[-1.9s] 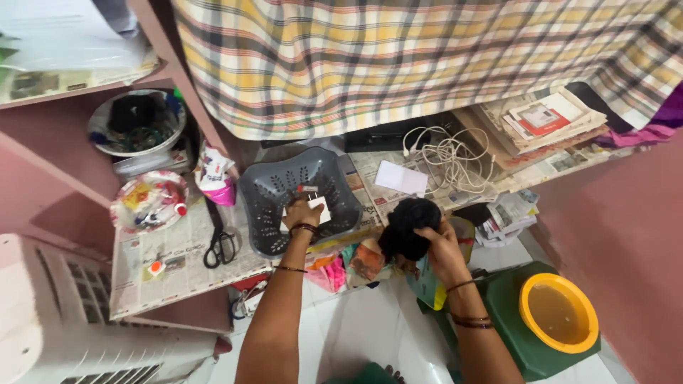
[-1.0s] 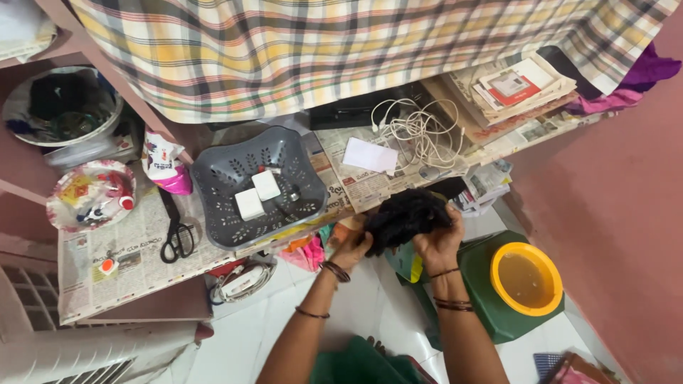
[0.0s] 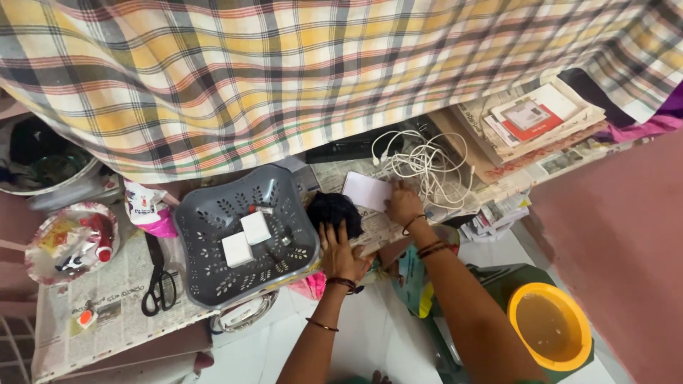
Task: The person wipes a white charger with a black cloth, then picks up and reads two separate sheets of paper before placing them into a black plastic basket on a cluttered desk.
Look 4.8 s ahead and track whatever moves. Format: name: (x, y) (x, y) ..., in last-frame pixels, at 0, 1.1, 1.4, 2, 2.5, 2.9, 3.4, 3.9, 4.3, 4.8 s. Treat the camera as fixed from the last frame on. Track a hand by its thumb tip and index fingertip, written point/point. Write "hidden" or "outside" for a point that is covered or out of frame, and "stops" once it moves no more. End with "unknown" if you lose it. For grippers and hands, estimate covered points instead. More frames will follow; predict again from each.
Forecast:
white handwritten sheet of paper: (367, 191) (377, 209) (361, 223) (341, 249) (353, 234) (350, 234) (389, 214) (372, 234) (346, 234) (307, 266)
left hand: (367, 250)/(342, 219) (363, 225)/(364, 215) (353, 227)/(354, 231) (340, 230)/(336, 239) (345, 248)/(352, 228) (360, 262)/(361, 233) (363, 267)/(359, 249) (314, 224)/(321, 213) (310, 228)/(310, 240) (308, 235)/(301, 247)
right hand: (385, 202)/(391, 179) (404, 222)/(410, 212) (391, 246)/(396, 223) (381, 271)/(385, 238) (389, 260)/(391, 247) (390, 247)/(390, 230) (428, 210)/(432, 201) (439, 192)/(436, 181) (399, 195)/(395, 174) (335, 265)/(337, 220)

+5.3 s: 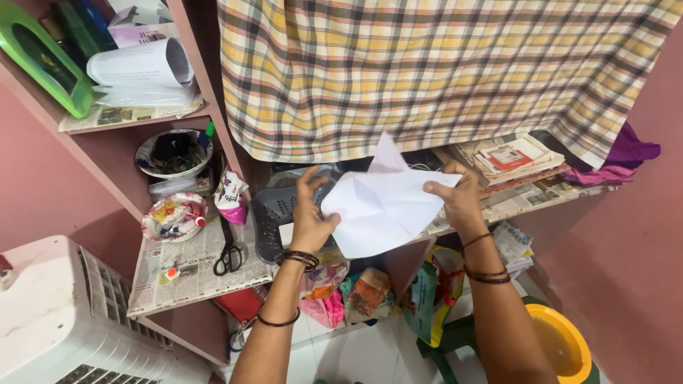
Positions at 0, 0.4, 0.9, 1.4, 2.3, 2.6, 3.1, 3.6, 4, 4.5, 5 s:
white handwritten sheet of paper: (384, 205) (389, 183) (391, 186) (367, 210) (348, 197) (352, 198) (358, 195) stops
left hand: (337, 211)/(321, 173) (323, 223)/(331, 205) (329, 232)/(333, 218) (332, 188)/(335, 181) (297, 174)/(307, 176) (300, 174)/(308, 177) (314, 193)/(315, 187) (316, 193)/(317, 187) (317, 194)/(318, 188) stops
right hand: (426, 181)/(440, 180) (469, 146)/(458, 153) (455, 119)/(448, 129) (395, 133)/(399, 145) (382, 192)/(393, 156) (385, 195)/(379, 177) (389, 193)/(384, 174) stops

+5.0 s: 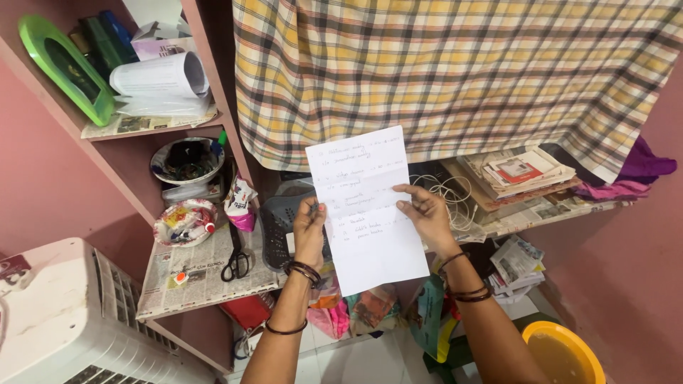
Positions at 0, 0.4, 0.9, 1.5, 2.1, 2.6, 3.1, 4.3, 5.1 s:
white handwritten sheet of paper: (367, 210) (369, 210) (371, 211) (370, 209) (375, 204) (376, 204) (377, 201) (374, 197) (373, 197)

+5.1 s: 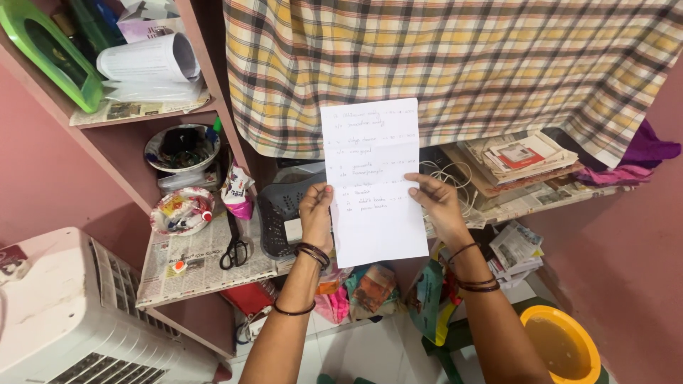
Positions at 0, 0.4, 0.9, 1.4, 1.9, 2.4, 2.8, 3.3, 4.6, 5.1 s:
white handwritten sheet of paper: (375, 182) (376, 181) (377, 181) (379, 179) (377, 181) (374, 181) (371, 176) (373, 173) (376, 174) (380, 166)
left hand: (329, 187)/(334, 188) (330, 186)/(335, 187) (330, 186)/(335, 187) (333, 187)/(335, 184) (333, 188)/(334, 184) (328, 186)/(333, 187) (327, 183)/(333, 184) (329, 179)/(334, 180) (331, 179)/(334, 177) (347, 188)/(329, 164)
right hand: (410, 190)/(406, 178) (410, 190)/(407, 178) (410, 191)/(406, 182) (408, 188)/(403, 179) (408, 189)/(403, 179) (406, 188)/(401, 177) (405, 190)/(402, 174) (405, 193)/(405, 173) (397, 198)/(400, 168) (397, 194)/(402, 161)

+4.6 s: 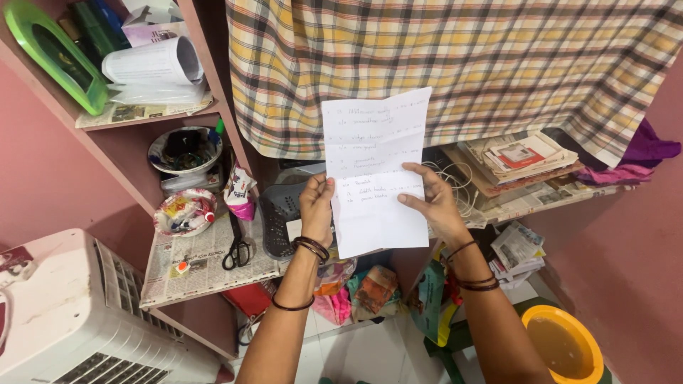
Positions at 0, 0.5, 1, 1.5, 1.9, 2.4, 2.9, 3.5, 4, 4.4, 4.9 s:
white handwritten sheet of paper: (377, 174) (381, 165) (377, 160) (367, 152) (369, 163) (376, 197) (377, 198) (374, 176) (377, 171) (368, 178) (368, 177)
left hand: (331, 179)/(335, 177) (347, 189)/(329, 165) (347, 201)/(340, 154) (341, 195)/(331, 147) (342, 181)/(338, 151) (347, 181)/(347, 164) (345, 187)/(347, 174) (345, 196)/(338, 151) (346, 199)/(344, 157) (344, 181)/(338, 147) (341, 186)/(339, 147)
right hand: (398, 198)/(401, 167) (398, 194)/(403, 160) (400, 189)/(403, 157) (405, 187)/(409, 156) (407, 182)/(408, 157) (406, 171)/(403, 164) (402, 178)/(400, 171) (405, 176)/(403, 153) (410, 169)/(408, 147) (403, 174)/(397, 152) (402, 177)/(398, 154)

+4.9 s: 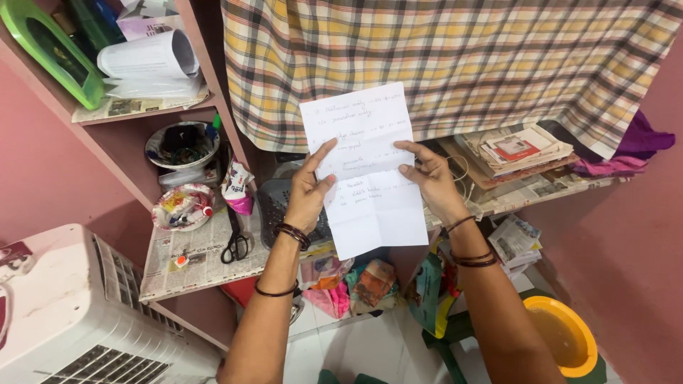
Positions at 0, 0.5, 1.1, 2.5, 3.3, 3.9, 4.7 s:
white handwritten sheet of paper: (364, 170) (356, 165) (353, 165) (364, 174) (358, 171) (356, 181) (354, 179)
left hand: (338, 179)/(334, 140) (329, 174)/(322, 132) (325, 175)/(320, 133) (323, 180)/(328, 161) (319, 180)/(324, 169) (317, 179)/(320, 166) (316, 179)/(309, 157)
right hand: (399, 169)/(394, 146) (397, 172)/(392, 150) (400, 170)/(405, 150) (401, 169)/(397, 162) (402, 163)/(400, 156) (386, 186)/(385, 154) (402, 170)/(387, 155)

